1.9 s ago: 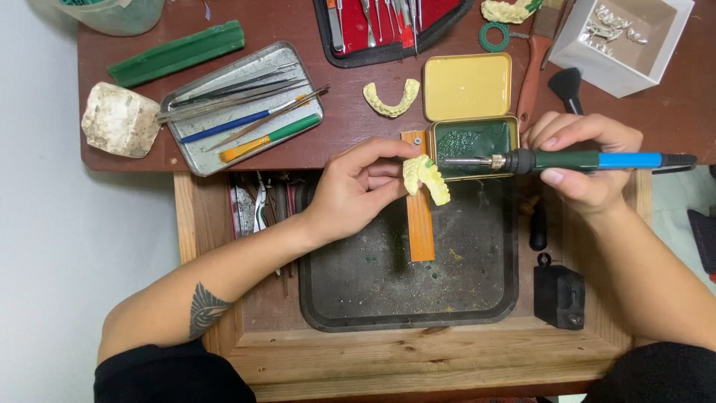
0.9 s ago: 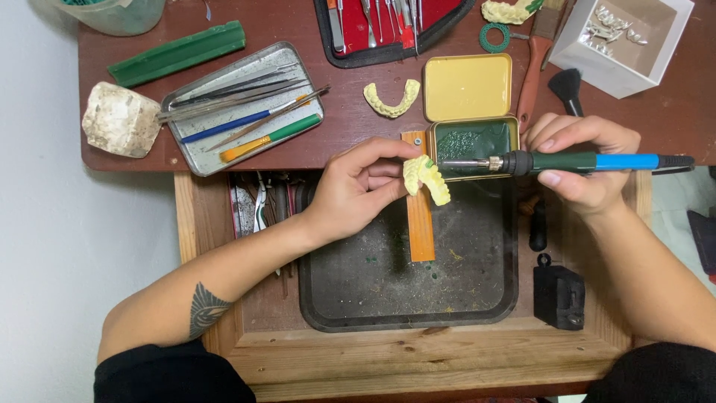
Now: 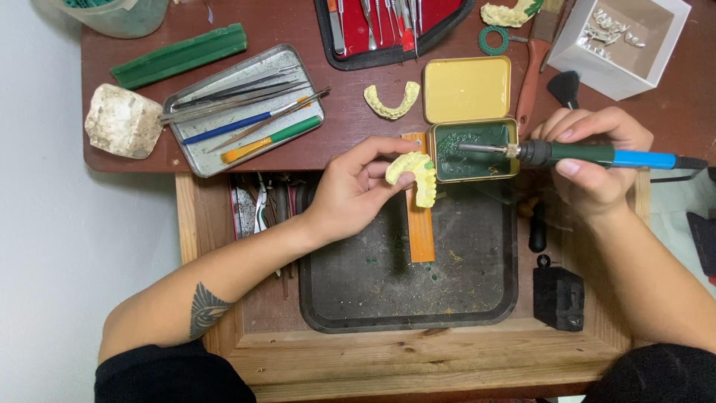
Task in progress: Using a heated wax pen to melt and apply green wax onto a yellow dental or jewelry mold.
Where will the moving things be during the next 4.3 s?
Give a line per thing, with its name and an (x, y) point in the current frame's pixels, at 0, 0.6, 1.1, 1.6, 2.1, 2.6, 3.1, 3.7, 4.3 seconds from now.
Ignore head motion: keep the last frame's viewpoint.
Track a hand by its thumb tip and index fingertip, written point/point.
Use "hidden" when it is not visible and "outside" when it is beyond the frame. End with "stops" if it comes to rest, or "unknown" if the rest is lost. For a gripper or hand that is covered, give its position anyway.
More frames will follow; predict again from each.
blue and green heated wax pen: (582, 154) (589, 151) (583, 143) (578, 141) (586, 141) (567, 165) stops
right hand: (564, 161)/(569, 137) (568, 154)/(573, 137) (559, 142)/(571, 130) (554, 138)/(566, 129) (566, 138)/(575, 129) (548, 176)/(552, 152) stops

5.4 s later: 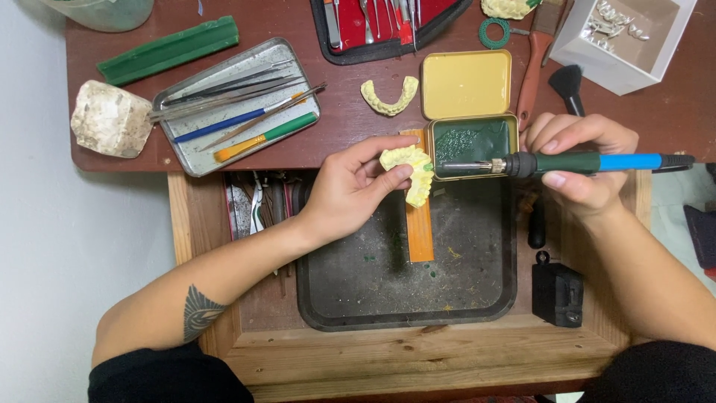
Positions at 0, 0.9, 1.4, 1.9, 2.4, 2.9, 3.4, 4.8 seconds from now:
blue and green heated wax pen: (566, 163) (566, 164) (571, 162) (580, 156) (589, 143) (586, 137) (588, 135) (582, 155)
right hand: (547, 174)/(552, 150) (547, 175)/(553, 150) (551, 175)/(557, 150) (565, 166)/(566, 141) (568, 140)/(578, 128) (562, 135)/(574, 126) (568, 132)/(578, 124) (567, 159)/(567, 135)

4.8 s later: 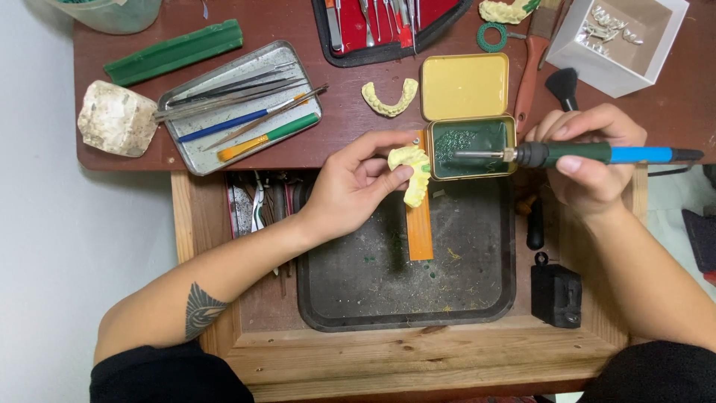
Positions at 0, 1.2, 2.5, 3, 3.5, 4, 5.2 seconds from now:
blue and green heated wax pen: (577, 154) (562, 161) (562, 161) (562, 160) (581, 141) (582, 139) (588, 146)
right hand: (563, 158)/(563, 135) (543, 169)/(545, 148) (544, 169)/(545, 148) (546, 167)/(549, 146) (558, 140)/(569, 128) (561, 138)/(571, 128) (571, 143)/(575, 132)

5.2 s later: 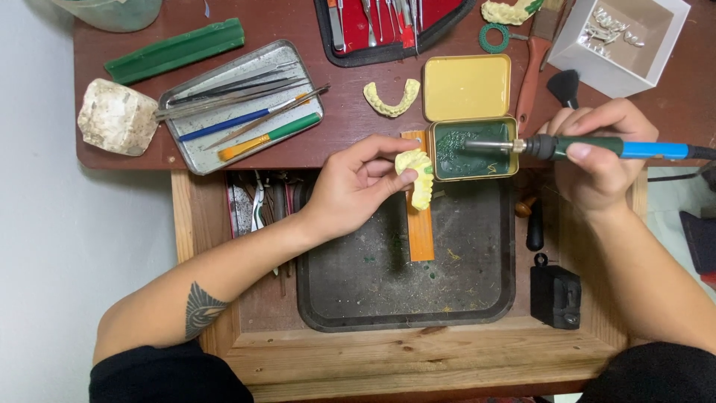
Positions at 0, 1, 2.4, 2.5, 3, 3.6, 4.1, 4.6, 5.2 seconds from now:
blue and green heated wax pen: (590, 148) (564, 164) (565, 163) (566, 163) (584, 161) (585, 136) (574, 129) (579, 113) (597, 138)
left hand: (411, 179)/(416, 148) (410, 176)/(416, 146) (410, 177)/(416, 146) (410, 176)/(416, 145) (408, 178)/(413, 149) (408, 174)/(410, 137) (412, 171)/(412, 134) (402, 180)/(403, 142) (413, 186)/(414, 155)
right hand: (572, 145)/(577, 134) (545, 171)/(548, 150) (547, 171)/(551, 150) (549, 170)/(551, 149) (569, 171)/(569, 147) (564, 148)/(574, 120) (550, 133)/(568, 111) (550, 120)/(571, 88) (569, 143)/(587, 124)

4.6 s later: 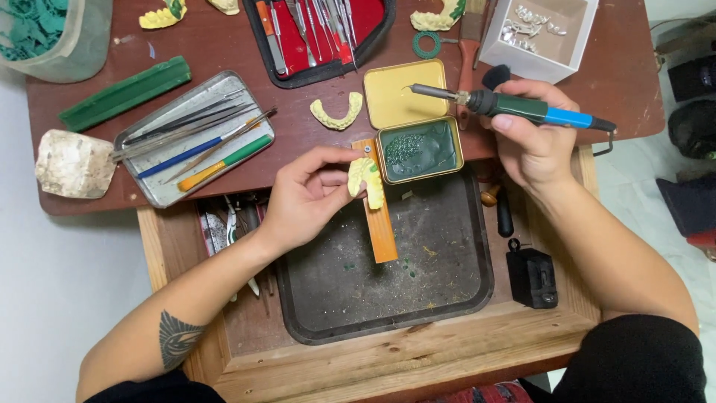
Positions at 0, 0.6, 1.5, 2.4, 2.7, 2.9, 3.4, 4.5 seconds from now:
blue and green heated wax pen: (517, 107) (533, 129) (516, 137) (517, 135) (517, 136) (517, 135) (517, 136) (513, 154)
left hand: (361, 186)/(359, 151) (371, 191)/(369, 161) (374, 190)/(370, 162) (373, 189)/(371, 160) (373, 191)/(371, 160) (373, 189)/(371, 160) (373, 190)/(371, 159) (370, 185)/(370, 153)
right hand: (491, 117)/(508, 86) (509, 136)/(523, 117) (491, 135)/(504, 128) (492, 134)/(504, 126) (493, 134)/(506, 126) (492, 133)/(504, 126) (492, 133)/(506, 127) (491, 169)/(497, 146)

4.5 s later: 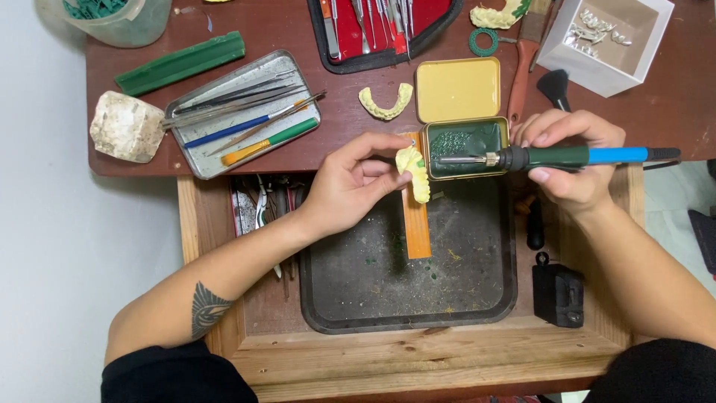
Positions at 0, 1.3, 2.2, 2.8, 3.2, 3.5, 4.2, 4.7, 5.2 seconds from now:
blue and green heated wax pen: (558, 157) (552, 160) (551, 161) (550, 160) (551, 160) (552, 161) (555, 159) (575, 147) (568, 140)
right hand: (533, 170)/(542, 147) (522, 174)/(532, 148) (521, 175)/(531, 149) (521, 173)/(532, 148) (523, 174)/(533, 149) (524, 174)/(533, 149) (525, 172)/(536, 149) (548, 151)/(562, 133) (538, 137)/(553, 126)

